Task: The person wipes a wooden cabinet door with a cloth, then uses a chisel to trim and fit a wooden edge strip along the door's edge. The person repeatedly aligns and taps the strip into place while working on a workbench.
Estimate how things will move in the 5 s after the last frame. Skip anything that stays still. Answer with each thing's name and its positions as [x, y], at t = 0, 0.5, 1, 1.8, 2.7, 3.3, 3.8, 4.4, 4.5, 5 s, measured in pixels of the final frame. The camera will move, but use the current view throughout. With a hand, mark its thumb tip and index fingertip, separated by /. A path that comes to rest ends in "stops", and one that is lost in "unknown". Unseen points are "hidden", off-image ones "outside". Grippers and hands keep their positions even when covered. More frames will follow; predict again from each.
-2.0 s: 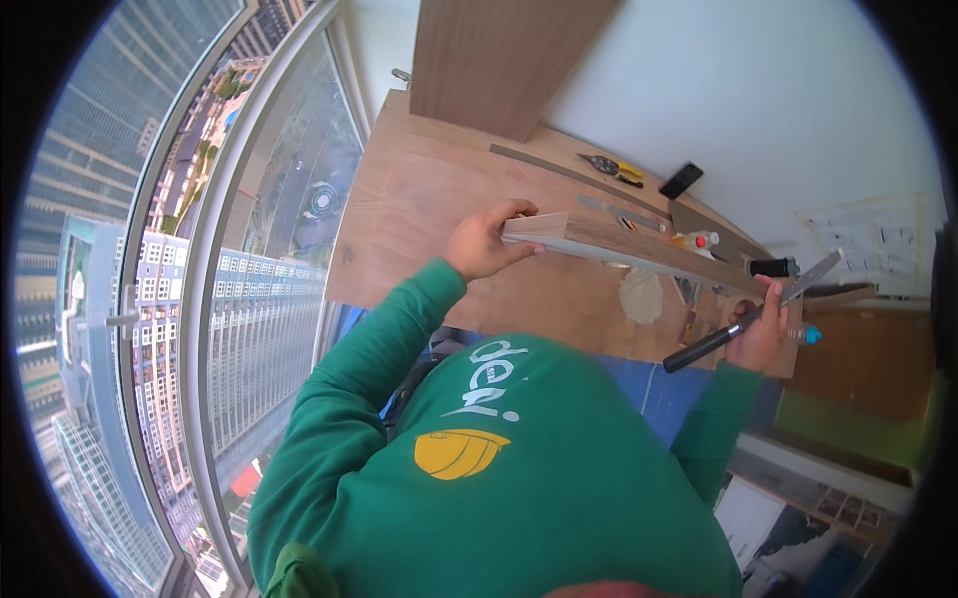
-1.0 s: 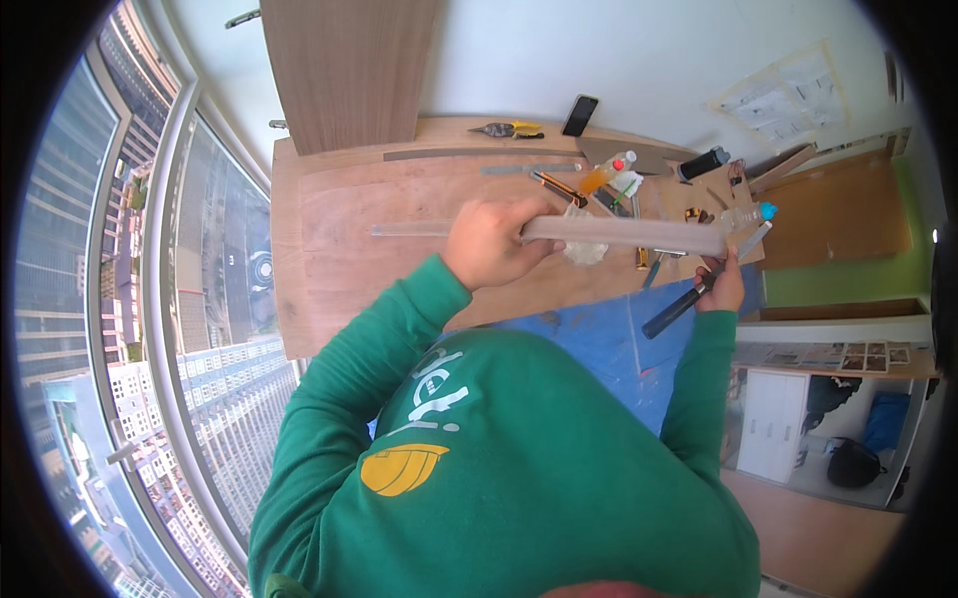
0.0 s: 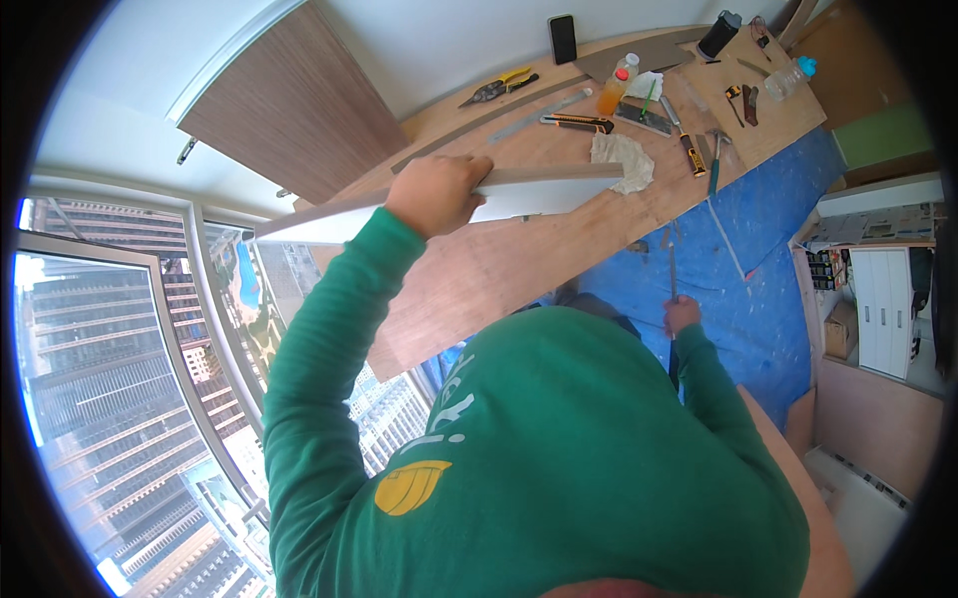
wood-grain cabinet door with white face: [446, 202] [441, 194] [442, 182] [471, 179] [463, 176] [463, 174] [461, 171] [468, 169] [454, 171] [450, 168]
metal file with black handle: [674, 299] [658, 303] [665, 269] [622, 116] [658, 154] [659, 155] [616, 131] [666, 131] [665, 133] [658, 148]
left hand: [476, 195]/[472, 179] [485, 180]/[482, 159] [513, 159]/[482, 155] [469, 115]/[448, 147] [419, 130]/[415, 133] [418, 123]/[414, 126] [421, 124]/[415, 128] [452, 124]/[441, 141] [447, 126]/[433, 146] [436, 118]/[422, 137]
right hand: [667, 302]/[665, 307] [653, 307]/[651, 315] [667, 248]/[656, 259] [608, 138]/[606, 139] [678, 170]/[656, 144] [674, 172]/[656, 147] [640, 149]/[619, 123] [676, 147]/[664, 121] [674, 153]/[662, 127] [669, 166]/[657, 143]

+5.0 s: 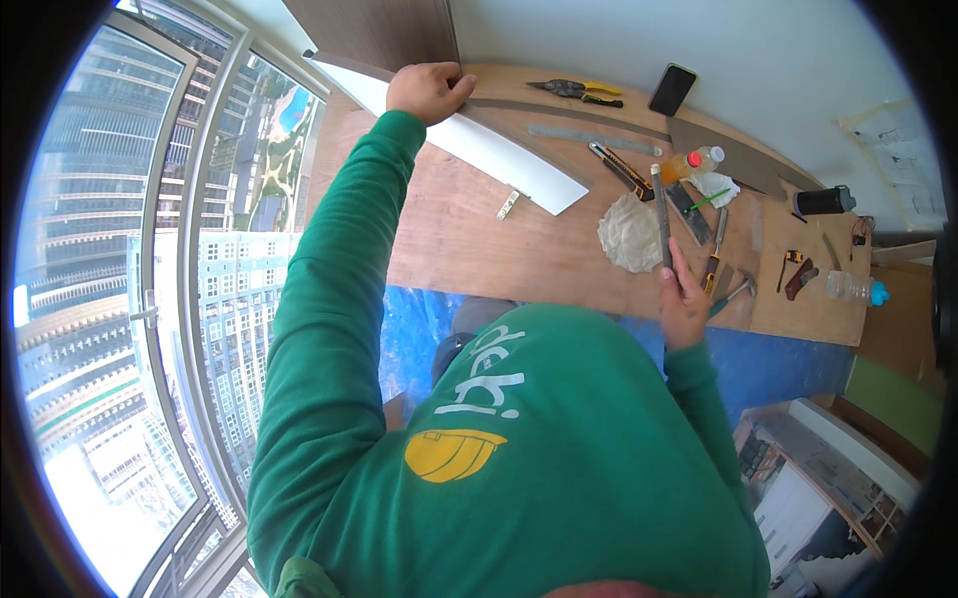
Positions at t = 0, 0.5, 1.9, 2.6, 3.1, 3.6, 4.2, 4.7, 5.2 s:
metal file with black handle: [665, 247] [624, 240] [617, 195] [612, 232] [620, 210] [616, 171] [607, 184] [617, 207] [613, 207]
left hand: [469, 78]/[450, 88] [505, 77]/[480, 81] [503, 82]/[481, 85] [504, 84]/[478, 88] [502, 82]/[477, 87] [500, 79]/[476, 85] [500, 79]/[477, 84] stops
right hand: [661, 271]/[668, 241] [627, 257]/[627, 225] [618, 214]/[614, 180] [615, 244]/[611, 211] [623, 228]/[619, 195] [607, 176]/[607, 158] [581, 176]/[591, 177] [616, 219]/[620, 197] [617, 223]/[615, 190]

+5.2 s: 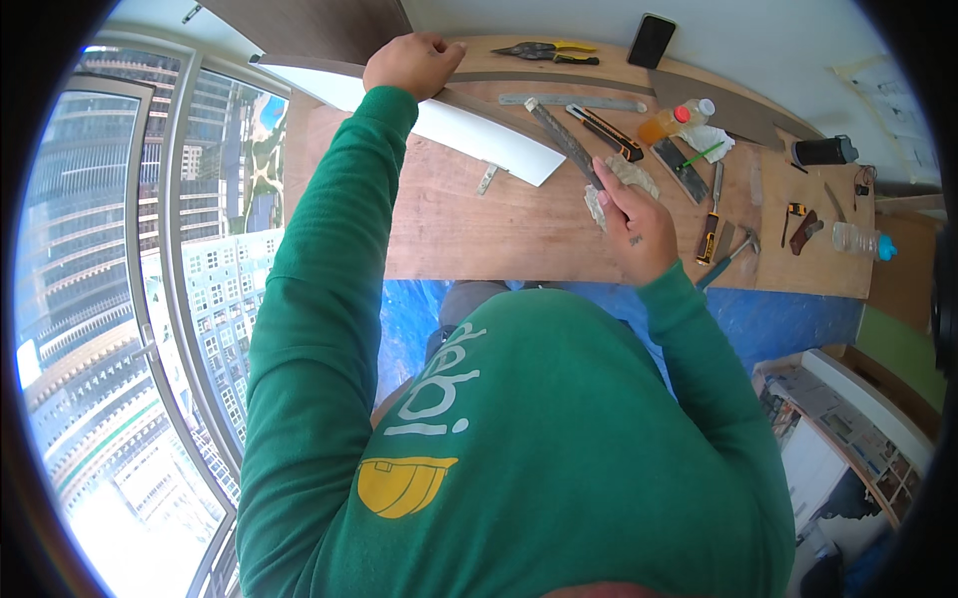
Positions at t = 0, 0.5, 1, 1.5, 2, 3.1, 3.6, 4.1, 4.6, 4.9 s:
metal file with black handle: [596, 178] [584, 164] [594, 161] [583, 162] [589, 177] [584, 165] [588, 157] [625, 184] [624, 192] [619, 198]
left hand: [459, 47]/[439, 53] [460, 50]/[437, 57] [459, 50]/[436, 58] [457, 52]/[434, 60] [453, 52]/[434, 61] [456, 56]/[434, 66] [455, 53]/[434, 64] [551, 133]/[527, 131] [561, 176]/[545, 139] [559, 162]/[542, 142]
right hand: [602, 195]/[596, 159] [592, 186]/[583, 148] [597, 175]/[594, 141] [581, 178]/[576, 142] [589, 191]/[585, 155] [585, 184]/[582, 151] [587, 173]/[586, 142] [624, 190]/[623, 168] [619, 199]/[622, 174] [615, 207]/[617, 181]

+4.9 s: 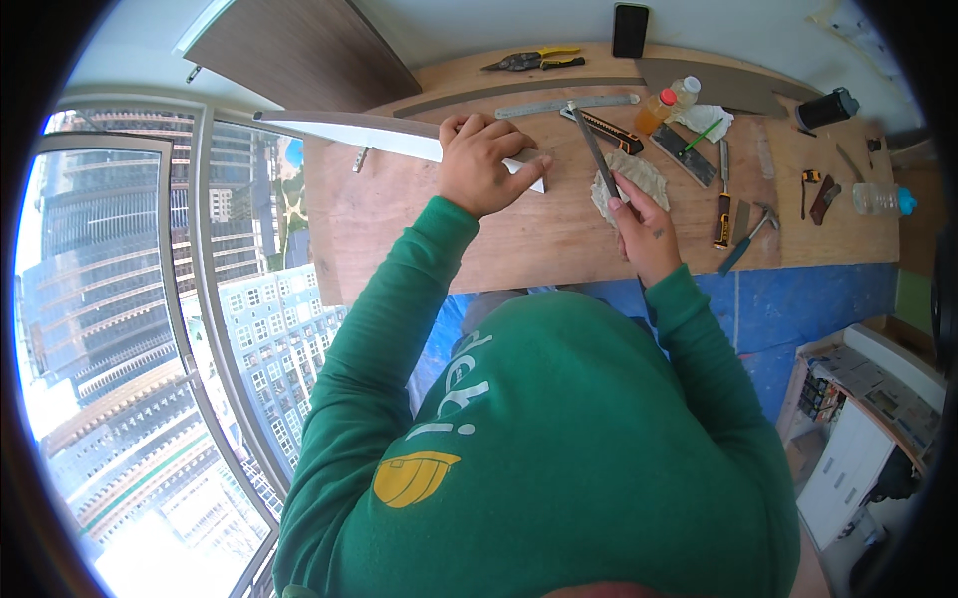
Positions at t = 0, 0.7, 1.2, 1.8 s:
wood-grain cabinet door with white face: [415, 141] [405, 138] [402, 139] [390, 142]
metal file with black handle: [614, 191] [615, 192] [596, 199] [583, 196]
left hand: [545, 165]/[527, 149] [543, 171]/[531, 150] [553, 174]/[509, 114] [557, 177]/[492, 93]
right hand: [610, 201]/[611, 175] [610, 201]/[607, 192] [593, 209]/[592, 171] [581, 204]/[578, 166]

